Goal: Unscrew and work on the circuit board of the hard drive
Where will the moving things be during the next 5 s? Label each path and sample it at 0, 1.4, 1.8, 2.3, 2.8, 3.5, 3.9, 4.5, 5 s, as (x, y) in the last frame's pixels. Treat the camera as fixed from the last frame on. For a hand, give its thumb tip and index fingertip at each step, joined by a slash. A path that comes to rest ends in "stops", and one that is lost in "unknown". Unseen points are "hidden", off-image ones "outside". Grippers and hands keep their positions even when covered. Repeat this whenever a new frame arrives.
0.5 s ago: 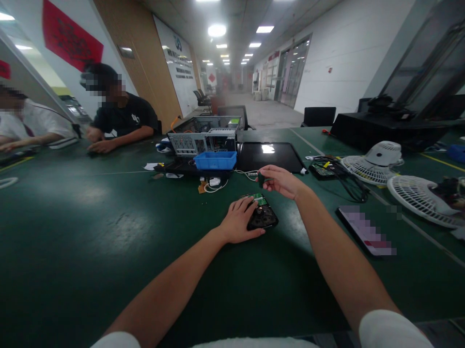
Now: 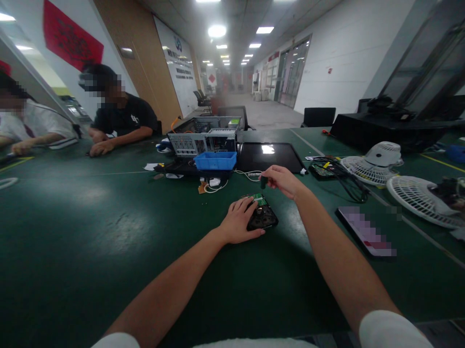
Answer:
right hand: (261, 173)/(266, 176) (263, 173)/(259, 175) (263, 172)/(261, 173) (262, 173)/(267, 175) (261, 173)/(258, 177) (261, 173)/(266, 175) (262, 172)/(257, 174) (261, 172)/(259, 173) (263, 171)/(259, 169)

